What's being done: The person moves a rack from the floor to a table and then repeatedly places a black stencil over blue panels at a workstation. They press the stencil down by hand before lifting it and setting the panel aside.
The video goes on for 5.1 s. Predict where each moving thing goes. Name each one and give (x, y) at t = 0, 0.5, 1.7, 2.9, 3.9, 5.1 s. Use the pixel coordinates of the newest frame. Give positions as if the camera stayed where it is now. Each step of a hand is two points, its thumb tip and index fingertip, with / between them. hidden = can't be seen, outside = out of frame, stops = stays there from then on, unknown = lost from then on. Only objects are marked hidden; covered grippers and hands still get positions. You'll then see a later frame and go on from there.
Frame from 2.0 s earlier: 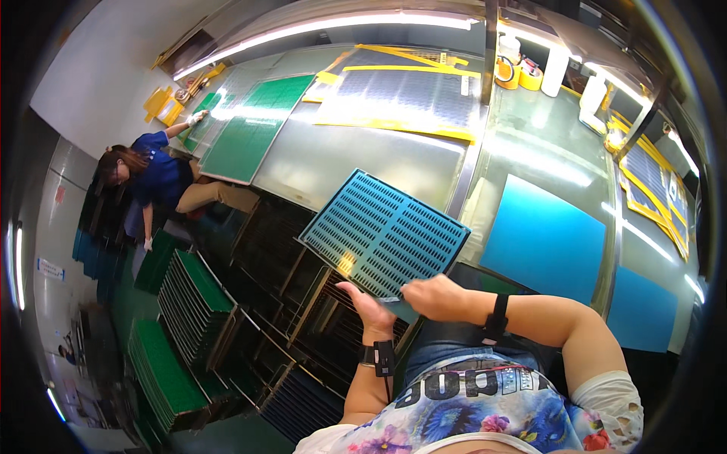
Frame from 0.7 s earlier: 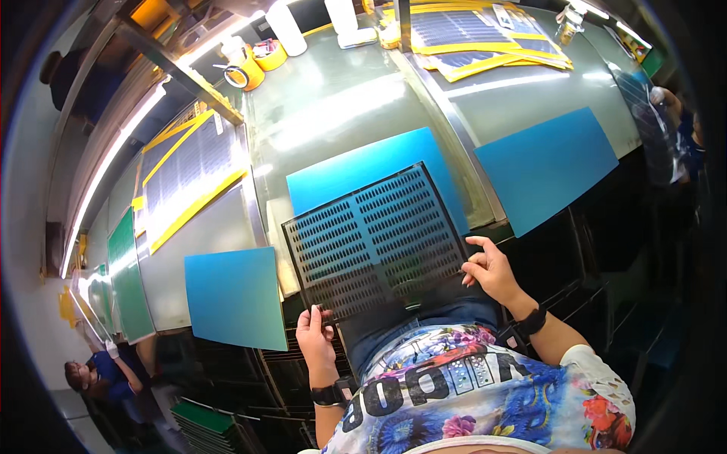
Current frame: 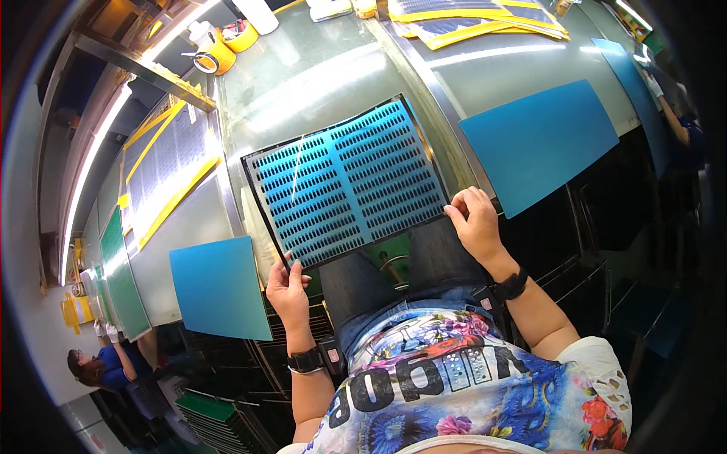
blue panel: (219, 288) (219, 288) (219, 288) (219, 288) (219, 288) (189, 260)
left hand: (296, 263)/(291, 253) (292, 254)/(288, 257) (309, 253)/(302, 231) (342, 214)/(301, 183) (206, 217)/(174, 194) (213, 319)/(212, 297)
right hand: (451, 209)/(460, 210) (453, 209)/(462, 207) (410, 133)/(408, 106) (452, 222)/(442, 188) (428, 159)/(429, 173) (225, 232)/(215, 234)

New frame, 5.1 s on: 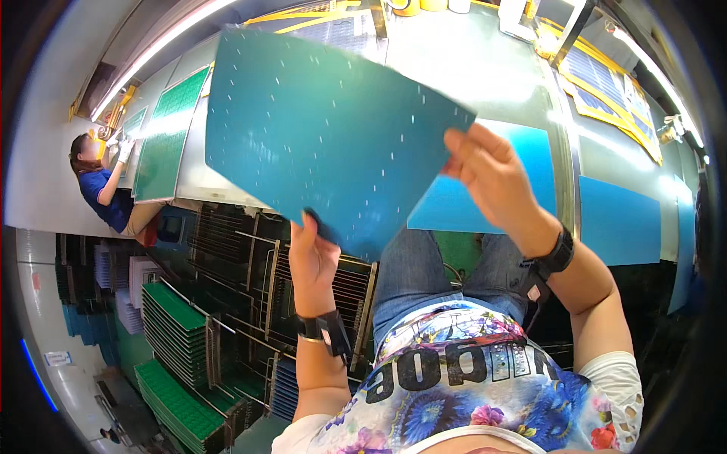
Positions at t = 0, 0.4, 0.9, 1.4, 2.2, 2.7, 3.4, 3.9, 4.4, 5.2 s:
blue panel: (324, 138) (299, 185) (310, 208) (306, 211) (297, 199) stops
black slotted film stencil: hidden (298, 186) (294, 185) (331, 112) (484, 190) (484, 166) (492, 172) (495, 160) (492, 174) (488, 173)
left hand: (301, 215)/(307, 193) (245, 241)/(276, 198) (306, 245)/(319, 232) (300, 239)/(307, 233) (423, 249)/(428, 247) (411, 216)/(410, 216) (415, 220)/(415, 220) (413, 220)/(403, 226) (408, 228)/(398, 236) (413, 226)/(401, 230)
right hand: (458, 131)/(433, 125) (344, 257)/(320, 243) (330, 219)/(329, 222) (561, 117)/(549, 101) (564, 234)/(562, 226) (556, 213)/(558, 214) (556, 227)/(557, 229) (559, 228)/(561, 231) (552, 233)/(557, 237) unknown

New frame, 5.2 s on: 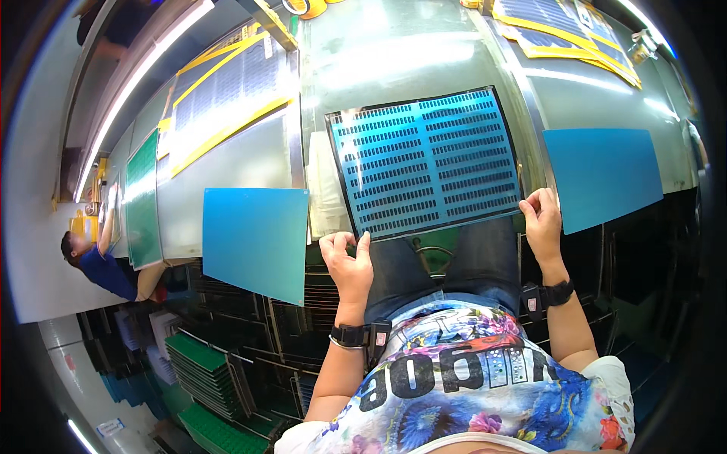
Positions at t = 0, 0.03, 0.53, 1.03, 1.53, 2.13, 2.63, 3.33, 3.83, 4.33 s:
black slotted film stencil: (427, 162) (427, 162) (431, 164) (431, 170) (431, 170) (431, 170) (431, 170) (431, 170) (428, 175) (429, 177)
left hand: (366, 237)/(354, 244) (366, 236)/(354, 243) (365, 232)/(350, 227) (378, 199)/(355, 172) (371, 142)/(341, 122) (371, 152)/(345, 126) (497, 238)/(502, 192) (492, 245)/(498, 191) (494, 246)/(497, 185) (498, 250)/(510, 197)

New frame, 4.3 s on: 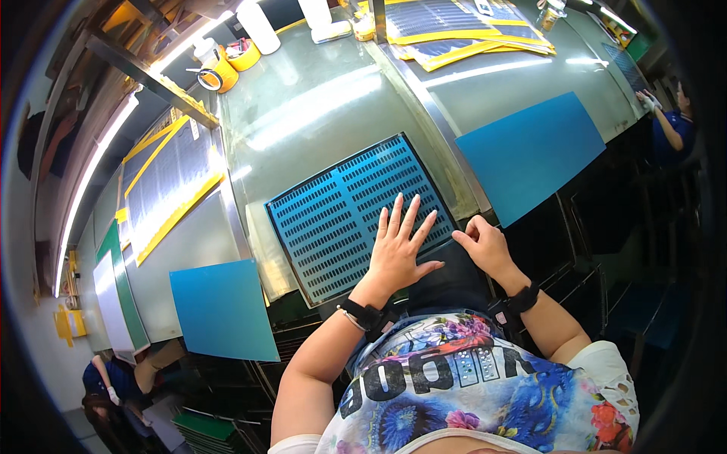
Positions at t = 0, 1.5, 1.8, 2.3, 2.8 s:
blue panel: (356, 219) (361, 214) (371, 217) hidden hidden
black slotted film stencil: (356, 219) (360, 214) (371, 215) hidden hidden
left hand: (441, 264)/(436, 213) (455, 256)/(457, 228) (361, 297)/(382, 289) (344, 296)/(359, 282) (293, 354)/(307, 345)
right hand: (461, 231)/(470, 236) (453, 236)/(450, 238) (463, 225)/(454, 228) (614, 21)/(602, 11) unknown

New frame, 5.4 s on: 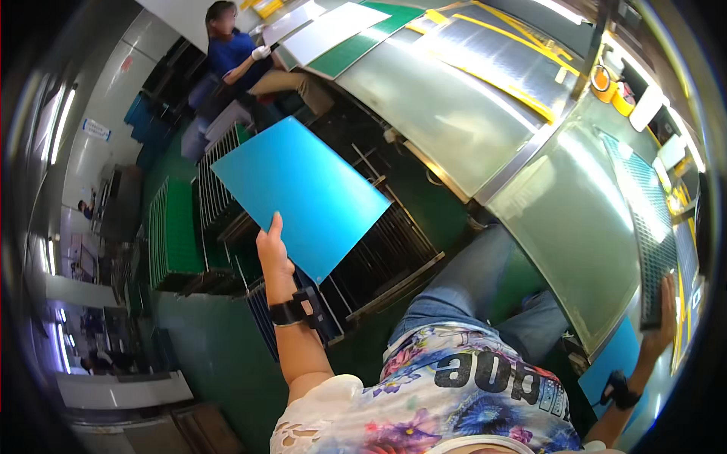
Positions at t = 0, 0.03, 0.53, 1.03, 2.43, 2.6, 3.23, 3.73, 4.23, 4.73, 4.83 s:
blue panel: (300, 193) (285, 210) (335, 255) (348, 250) (333, 269) hidden hidden hidden hidden hidden hidden
blue panel: (645, 221) (630, 212) (572, 224) (571, 225) (581, 231) (594, 229) (502, 124) (465, 141) stops
black slotted film stencil: (645, 221) (630, 212) (572, 224) (571, 225) (581, 231) (594, 229) (502, 124) (465, 141) stops
blue panel: hidden hidden hidden hidden hidden hidden (296, 271) (331, 201) (457, 145) (600, 159) (600, 241)
left hand: (277, 219)/(283, 214) (270, 229)/(276, 224) (337, 261)/(337, 265) (352, 256)/(351, 261) (345, 276)/(337, 283) (346, 279)/(340, 287) (286, 291)/(290, 291) (306, 247)/(311, 240) (411, 175)/(420, 173) (542, 193)/(539, 189) (553, 232)/(577, 222)
right hand: (661, 304)/(669, 278) (654, 291)/(656, 265) (583, 295)/(583, 261) (577, 301)/(582, 264) (605, 314)/(606, 286) (621, 316)/(626, 291) (574, 172)/(563, 151) (504, 192)/(501, 176) (576, 276)/(575, 263) (601, 327)/(595, 313) (600, 335)/(592, 324)

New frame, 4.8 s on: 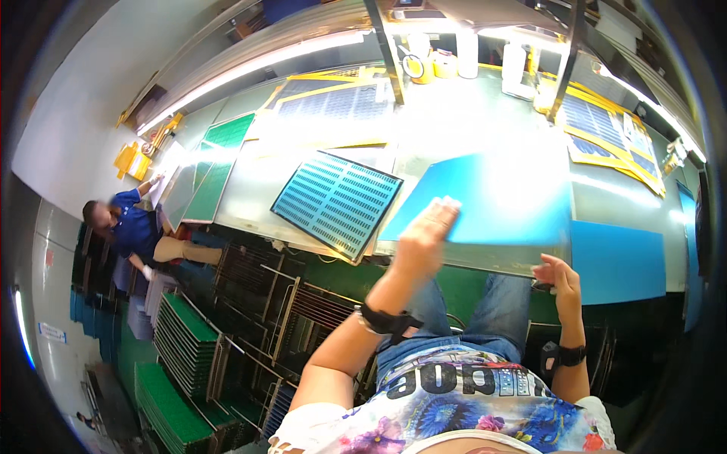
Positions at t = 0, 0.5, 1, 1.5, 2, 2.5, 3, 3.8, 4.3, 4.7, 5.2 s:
blue panel: (337, 203) (337, 203) (338, 202) (332, 225) (332, 242) (324, 226) stops
black slotted film stencil: (337, 203) (337, 203) (339, 202) (331, 225) (325, 201) (438, 217) (471, 237) (469, 218) (470, 220) stops
blue panel: (488, 202) (473, 219) stops
left hand: (440, 231)/(454, 207) (469, 275)/(458, 245) (351, 250)/(360, 260) (316, 280)/(351, 272) (330, 260)/(340, 258) (327, 274)/(350, 276) (402, 277)/(401, 278) (399, 254)/(398, 248) (403, 259)/(395, 256) (408, 259)/(415, 241) (408, 259)/(417, 243)
right hand: (557, 263)/(543, 261) (529, 292)/(523, 296) (402, 271)/(400, 258) (363, 291)/(357, 279) (336, 232)/(332, 229) (511, 269)/(508, 260) (541, 281)/(539, 285) (529, 274)/(534, 279) (533, 275)/(538, 280) (534, 268)/(540, 241) (532, 206)/(530, 186)

